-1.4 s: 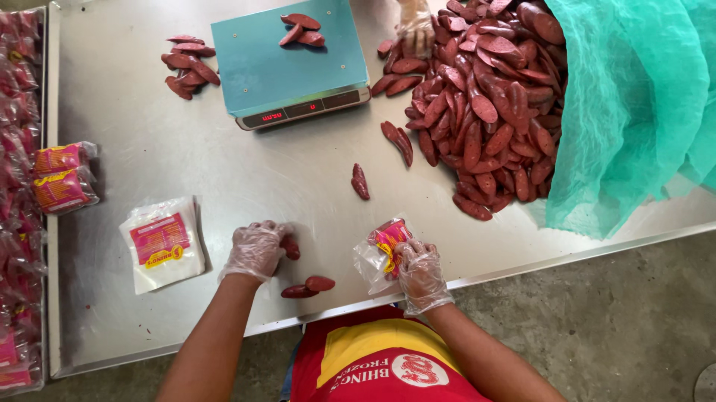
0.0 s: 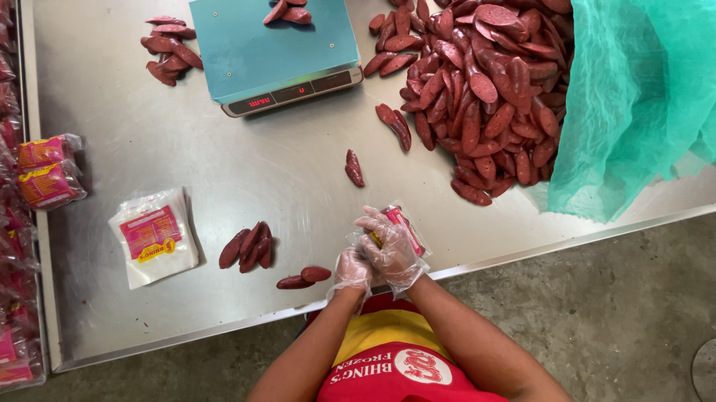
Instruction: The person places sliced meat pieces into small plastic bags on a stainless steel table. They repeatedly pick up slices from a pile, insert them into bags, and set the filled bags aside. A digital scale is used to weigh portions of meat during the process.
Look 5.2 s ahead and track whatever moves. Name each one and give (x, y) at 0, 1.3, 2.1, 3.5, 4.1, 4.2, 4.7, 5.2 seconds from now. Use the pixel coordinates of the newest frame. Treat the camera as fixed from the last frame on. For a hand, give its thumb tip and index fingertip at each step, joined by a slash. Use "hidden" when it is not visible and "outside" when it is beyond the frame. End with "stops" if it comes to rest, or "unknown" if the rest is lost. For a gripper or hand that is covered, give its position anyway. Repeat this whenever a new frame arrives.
pink-labelled plastic bag: (401, 232) (377, 252) (377, 249) (379, 252) (370, 253) (367, 256) (366, 263) (367, 263)
red meat slice: (315, 274) (300, 278) hidden hidden hidden hidden hidden hidden
left hand: (374, 248)/(379, 246) (293, 279)/(301, 271) (359, 262)/(364, 261) (355, 269)/(349, 264) (340, 274)/(344, 254) (316, 280)/(317, 259) (227, 254)/(220, 243) (238, 267)/(227, 238)
right hand: (365, 239)/(361, 223) (373, 278)/(371, 256) (362, 272)/(362, 266) (353, 276)/(348, 258) (349, 282)/(341, 265) (351, 286)/(341, 271) (354, 295)/(345, 283) (355, 294)/(346, 282)

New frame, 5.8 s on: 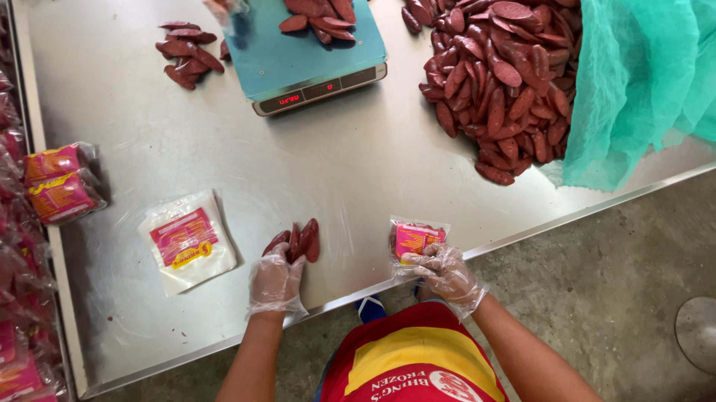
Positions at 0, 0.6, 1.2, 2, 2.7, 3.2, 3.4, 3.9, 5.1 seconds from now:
red meat slice: hidden hidden hidden (339, 243) (348, 232) (348, 232) (348, 232) (348, 232) (411, 282)
left hand: (303, 258)/(287, 245) (283, 260)/(272, 241) (313, 281)/(321, 274) (296, 265)/(281, 257) (315, 262)/(316, 262) (409, 295)/(414, 286) (421, 279)/(425, 282) (421, 266)/(425, 271) (414, 281)/(420, 275)
right hand: (418, 270)/(407, 257) (412, 279)/(403, 269) (321, 259)/(309, 275) (327, 260)/(324, 244) (412, 287)/(420, 239) (433, 276)/(432, 266) (428, 276)/(419, 266) (431, 282)/(420, 266) (428, 270)/(421, 254)

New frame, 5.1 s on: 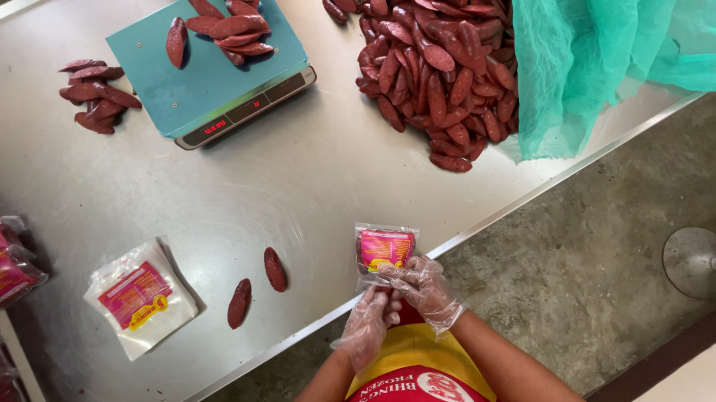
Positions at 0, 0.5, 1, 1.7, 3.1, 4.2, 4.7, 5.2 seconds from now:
pink-labelled plastic bag: (385, 252) (385, 254) (386, 255) (385, 254) (380, 255) (375, 257) (375, 263) (393, 277)
red meat slice: (275, 269) (275, 269) (300, 278) hidden hidden hidden hidden hidden
red meat slice: (239, 303) (239, 303) (239, 303) (239, 303) (380, 300) hidden hidden hidden
left hand: (384, 294)/(391, 284) (381, 288)/(385, 289) (304, 297)/(304, 289) (393, 277)/(400, 283) (380, 311)/(381, 294) (356, 286)/(351, 269) (362, 289)/(364, 259) (378, 296)/(383, 281)
right hand: (393, 283)/(383, 268) (391, 288)/(381, 273) (392, 291)/(385, 272) (392, 289)/(385, 279) (371, 289)/(362, 271) (387, 284)/(366, 271) (402, 286)/(392, 281) (412, 268)/(409, 269)

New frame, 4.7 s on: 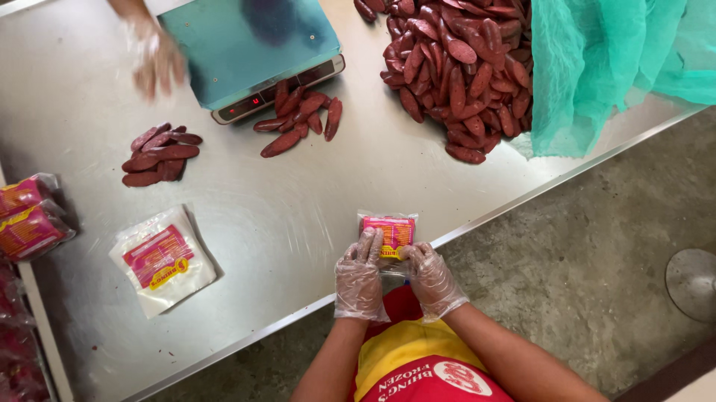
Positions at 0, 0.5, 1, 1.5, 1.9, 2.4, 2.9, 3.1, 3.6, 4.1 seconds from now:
pink-labelled plastic bag: (387, 238) (405, 249) (431, 244) (443, 259) (480, 323) (350, 277) (296, 262) (294, 270) (306, 259) (281, 264)
left hand: (373, 262)/(378, 232) (389, 265)/(396, 249) (436, 259)/(429, 266) (432, 280)/(433, 281) (481, 321)/(486, 305) (322, 253)/(337, 251) (299, 268)/(299, 271) (291, 260)/(294, 268) (300, 266)/(303, 249) (282, 282)/(278, 263)
right hand: (412, 262)/(403, 255) (423, 244)/(420, 244) (444, 226)/(440, 224) (461, 233)/(435, 231) (453, 282)/(436, 319) (341, 255)/(339, 252) (308, 271)/(307, 272) (309, 258)/(315, 258) (331, 231)/(338, 221) (299, 265)/(299, 246)

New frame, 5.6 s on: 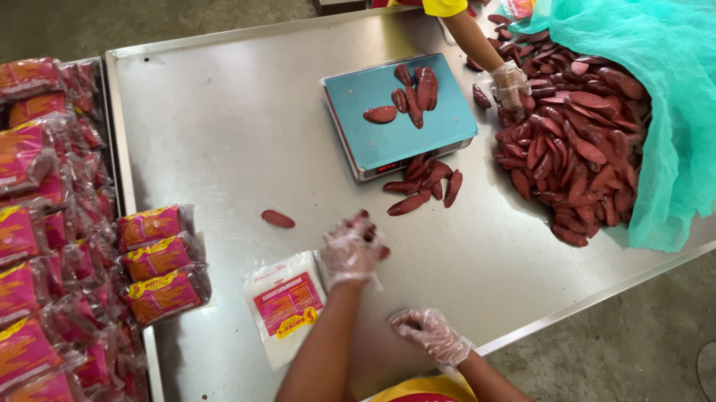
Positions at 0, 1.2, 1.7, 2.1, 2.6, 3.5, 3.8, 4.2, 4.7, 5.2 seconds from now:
pink-labelled plastic bag: (286, 307) (286, 307) (303, 324) (335, 346) (376, 277) (457, 295) (463, 299) (464, 294) (466, 290) (465, 297)
bunch of red meat slices: (362, 236) (376, 335) (386, 360) (386, 360) (386, 360) (393, 344) (404, 348) stops
left hand: (380, 237)/(366, 223) (335, 322)/(333, 309) (313, 335)/(312, 337) (322, 339)/(328, 324) (352, 308)/(364, 293) (376, 307)/(368, 301) (406, 333)/(404, 331) (421, 340)/(409, 329) (427, 303)/(428, 306) (390, 338)/(372, 320)
right hand: (401, 330)/(393, 325) (375, 327)/(376, 300) (351, 345)/(348, 303) (352, 344)/(352, 345) (410, 289)/(402, 278) (443, 310)/(442, 299) (434, 310)/(437, 305) (442, 311)/(435, 293) (441, 318)/(434, 301) (458, 313)/(452, 286)

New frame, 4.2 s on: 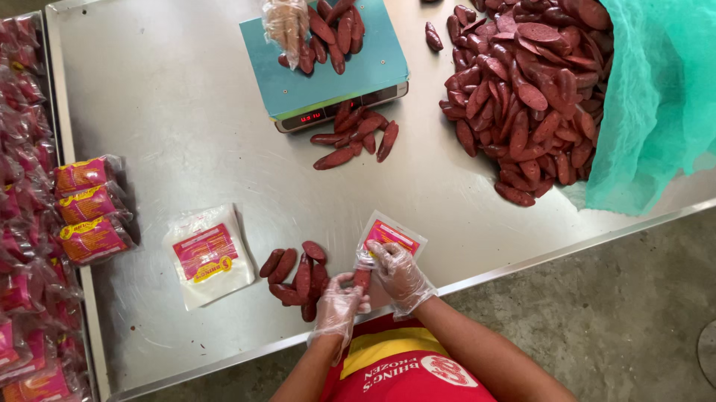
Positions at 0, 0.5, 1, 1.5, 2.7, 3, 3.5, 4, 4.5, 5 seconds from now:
red meat slice: (284, 266) (284, 266) (284, 266) (284, 266) (290, 253) (373, 281) hidden hidden hidden hidden
red meat slice: hidden hidden hidden hidden hidden (301, 284) (301, 284) (302, 276) (314, 281) (381, 286)
left hand: (362, 288)/(353, 277) (369, 254)/(368, 256) (319, 283)/(305, 265) (348, 291)/(351, 288) (292, 266)/(288, 250) (368, 282)/(371, 277) (376, 278)/(377, 284) (306, 284)/(309, 265) (300, 272)/(294, 274) (374, 293)/(366, 294)
right hand: (377, 261)/(367, 243) (375, 267)/(367, 251) (394, 265)/(385, 237) (391, 260)/(380, 232) (387, 270)/(381, 246) (388, 267)/(384, 245) (389, 289)/(372, 266) (404, 268)/(393, 259) (398, 259)/(390, 254) (379, 236)/(373, 229)

